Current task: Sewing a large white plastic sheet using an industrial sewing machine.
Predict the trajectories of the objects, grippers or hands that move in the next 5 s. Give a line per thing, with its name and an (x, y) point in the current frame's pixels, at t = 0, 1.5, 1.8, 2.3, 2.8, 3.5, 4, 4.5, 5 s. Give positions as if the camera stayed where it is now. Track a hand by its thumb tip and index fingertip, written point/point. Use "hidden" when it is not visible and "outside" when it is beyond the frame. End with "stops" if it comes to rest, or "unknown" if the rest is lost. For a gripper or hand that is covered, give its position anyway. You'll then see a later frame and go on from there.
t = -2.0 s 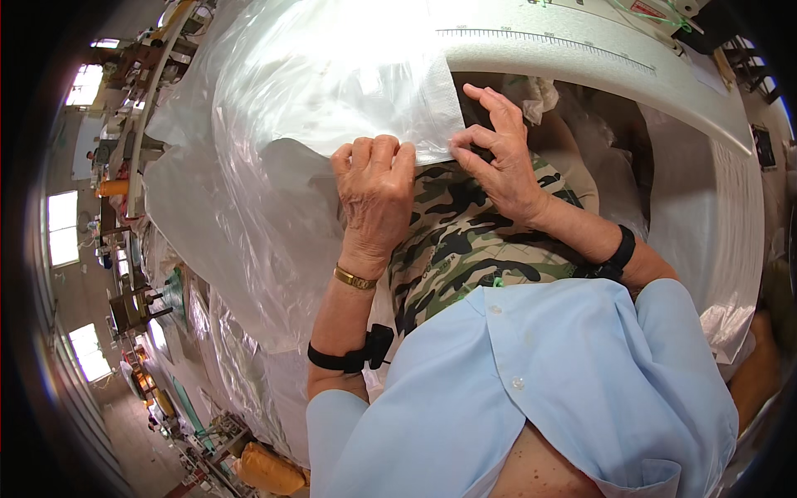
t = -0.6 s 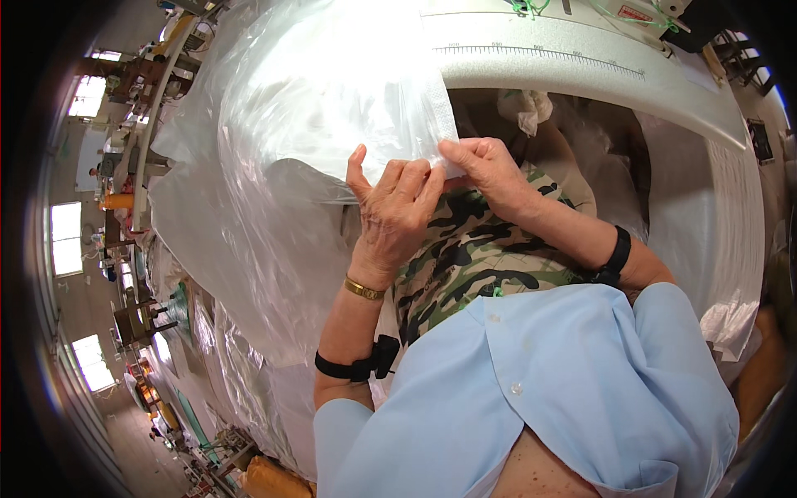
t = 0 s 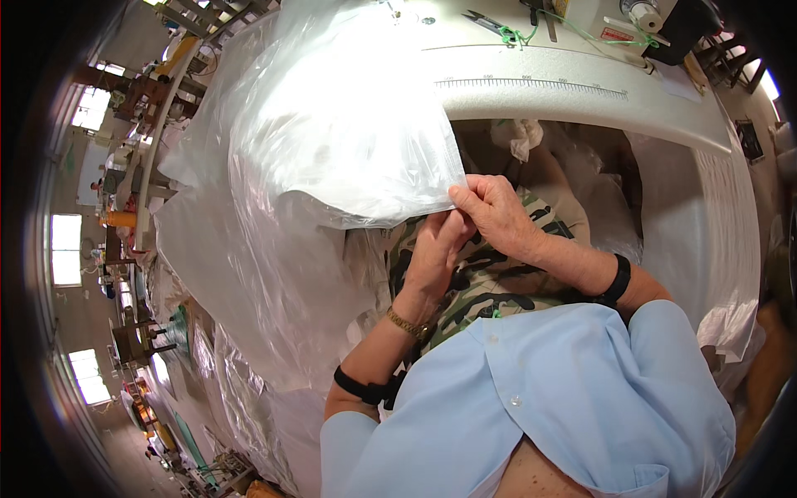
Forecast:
large translucent white plastic sheet: (318, 143) (305, 170) (303, 173) (305, 168) (305, 142) (293, 126) (267, 119) (259, 118) (261, 122)
left hand: (457, 214)/(469, 201) (449, 194)/(448, 185) (443, 192)/(446, 183) (458, 218)/(470, 211) (429, 207)/(436, 193) (409, 211)/(414, 212) (396, 139)/(398, 133) (402, 64)/(399, 64) (397, 49)/(395, 52)
right hand: (450, 188)/(453, 214) (455, 206)/(471, 209) (464, 210)/(477, 216) (428, 161)/(442, 190) (422, 175)/(432, 201) (406, 76)/(415, 60) (409, 78)/(413, 51) (417, 60)/(411, 48) (410, 49)/(419, 47)

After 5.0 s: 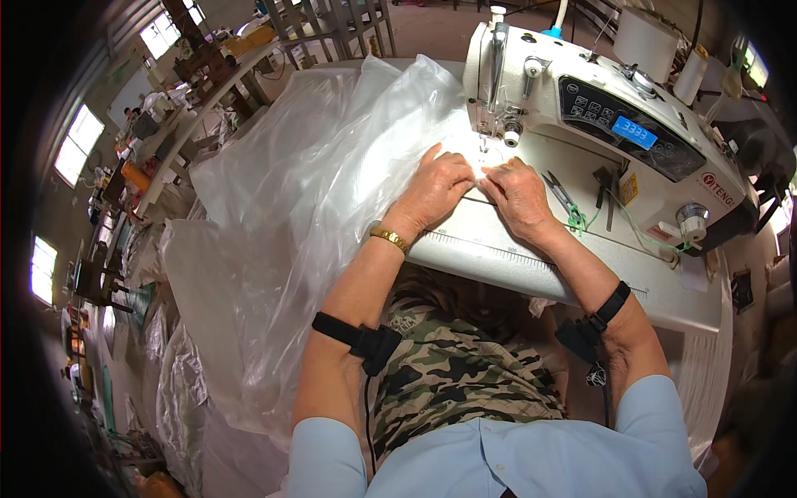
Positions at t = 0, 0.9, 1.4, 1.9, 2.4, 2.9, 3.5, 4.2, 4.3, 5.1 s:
large translucent white plastic sheet: (318, 193) (321, 194) (315, 195) (320, 194) (318, 195) (317, 195) (314, 200) (358, 221) (357, 229) (330, 262)
left hand: (472, 182)/(468, 182) (473, 176)/(465, 170) (462, 179)/(466, 180) (462, 178)/(463, 178) (461, 171)/(462, 172) (465, 165)/(466, 166) (459, 168)/(462, 166) (324, 177)/(313, 171) (322, 185)/(310, 184) (248, 206)/(246, 174)
right hand: (483, 185)/(490, 186) (486, 181)/(491, 178) (490, 185)/(489, 183) (491, 183)/(489, 176) (494, 180)/(491, 175) (495, 175)/(498, 172) (489, 176)/(492, 169) (501, 184)/(505, 166) (499, 185)/(503, 168) (421, 315)/(410, 309)

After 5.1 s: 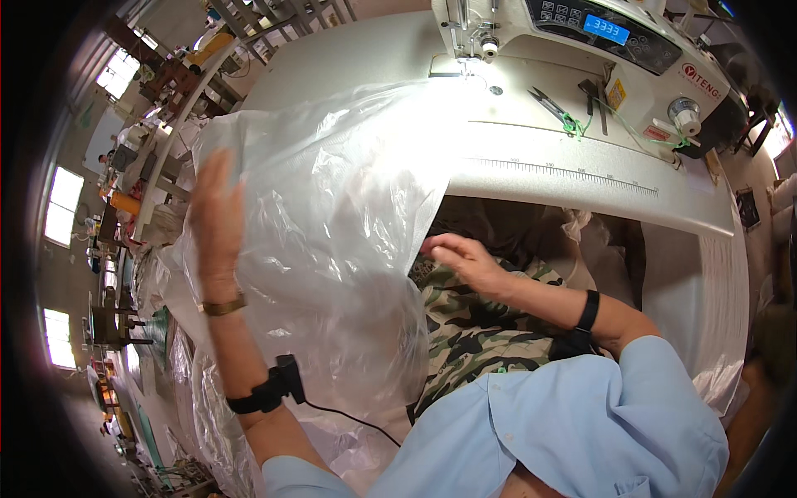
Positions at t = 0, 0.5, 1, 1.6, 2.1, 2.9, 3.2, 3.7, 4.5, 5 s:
large translucent white plastic sheet: (330, 218) (329, 231) (333, 232) (352, 220) (343, 227) (339, 238) (337, 247) (331, 254) (337, 220) (338, 192)
left hand: (237, 180)/(230, 148) (334, 160)/(334, 142) (336, 168)/(333, 146) (346, 206)/(339, 187) (437, 265)/(435, 260) (456, 289)/(457, 288) (458, 287)/(456, 281) (451, 305)/(457, 265) (472, 302)/(473, 279) (462, 227)/(461, 214)
right hand: (433, 252)/(421, 250) (406, 255)/(401, 271) (392, 252)/(396, 271) (453, 285)/(446, 298) (455, 295)/(446, 307) (458, 323)/(462, 323) (446, 338)/(453, 333) (471, 148)/(462, 147) (459, 123)/(459, 117) (456, 141)/(448, 108)

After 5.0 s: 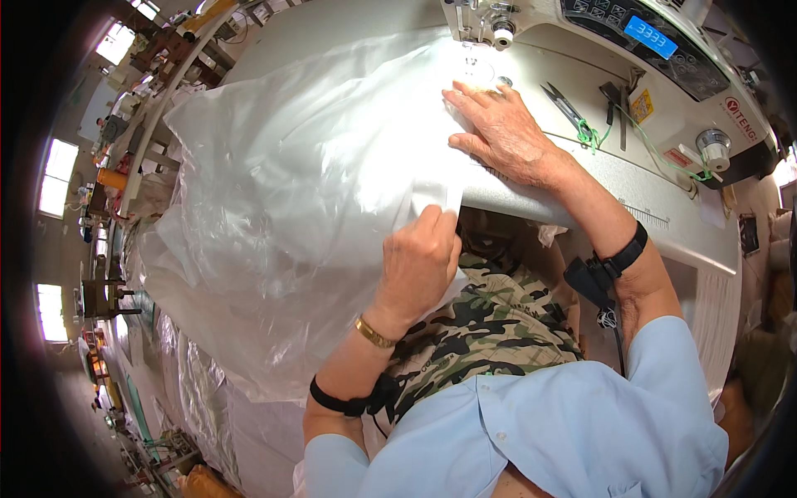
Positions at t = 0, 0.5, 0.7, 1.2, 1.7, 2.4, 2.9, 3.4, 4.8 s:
large translucent white plastic sheet: (318, 187) (309, 181) (299, 183) (320, 212) (324, 207) (320, 242) (320, 238) (314, 238) (355, 160)
left hand: (452, 235)/(452, 222) (452, 117)/(448, 114) (450, 105)/(452, 94) (349, 138)/(337, 118) (352, 135)/(339, 113) (414, 311)/(407, 304) (444, 336)/(444, 339) (444, 325)/(445, 319) (436, 272)/(444, 254)
right hand: (456, 135)/(450, 96) (470, 117)/(448, 79) (476, 110)/(456, 78) (447, 237)/(466, 246) (437, 318)/(438, 321) (455, 347)/(443, 345) (452, 363)/(454, 360) (443, 376)/(454, 370) (441, 152)/(453, 105)

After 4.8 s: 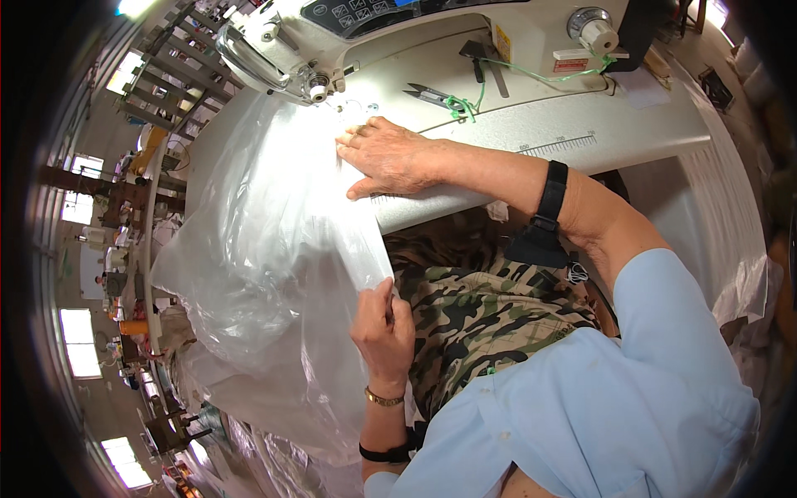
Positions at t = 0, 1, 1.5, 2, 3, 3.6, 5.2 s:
large translucent white plastic sheet: (286, 243) (259, 232) (270, 279) (276, 277) (273, 284) (300, 277) (286, 308)
left hand: (393, 299)/(391, 281) (305, 191)/(301, 168) (284, 226)/(274, 208) (288, 223)/(277, 206) (289, 219)/(277, 201) (292, 224)/(274, 205) (411, 325)/(408, 322)
right hand: (353, 197)/(348, 151) (354, 147)/(339, 136) (349, 273)/(358, 284) (343, 378)/(341, 370) (342, 307)/(361, 316) (431, 317)/(432, 327) (431, 368)/(442, 360)

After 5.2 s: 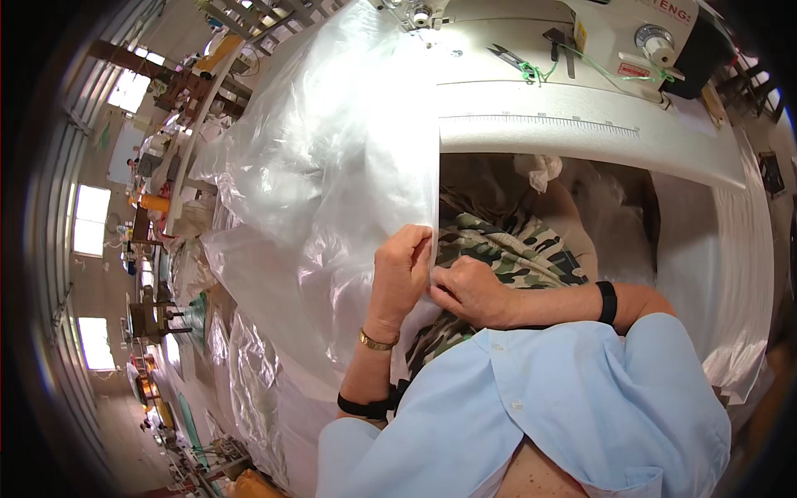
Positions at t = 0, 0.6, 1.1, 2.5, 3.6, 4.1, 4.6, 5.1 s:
large translucent white plastic sheet: (324, 187) (319, 185) (326, 155) (314, 136) (315, 153) (303, 144) (297, 146) (295, 177)
black thread snips with green cord: (513, 60) (513, 60) (513, 60) (513, 60) (495, 63) (489, 63) (423, 61) (469, 60)
left hand: (431, 239)/(428, 236) (421, 252)/(419, 234) (434, 260)/(430, 235) (428, 103)/(424, 106) (419, 61)/(419, 64) (388, 63)/(390, 64) (386, 74)/(384, 63) (406, 69)/(400, 71)
right hand: (432, 292)/(445, 289) (442, 139)/(451, 131) (429, 91)/(436, 75) (441, 86)/(438, 79) (492, 68)/(509, 52) (501, 73)/(509, 72) (429, 73)/(433, 55) (482, 72)/(480, 58)

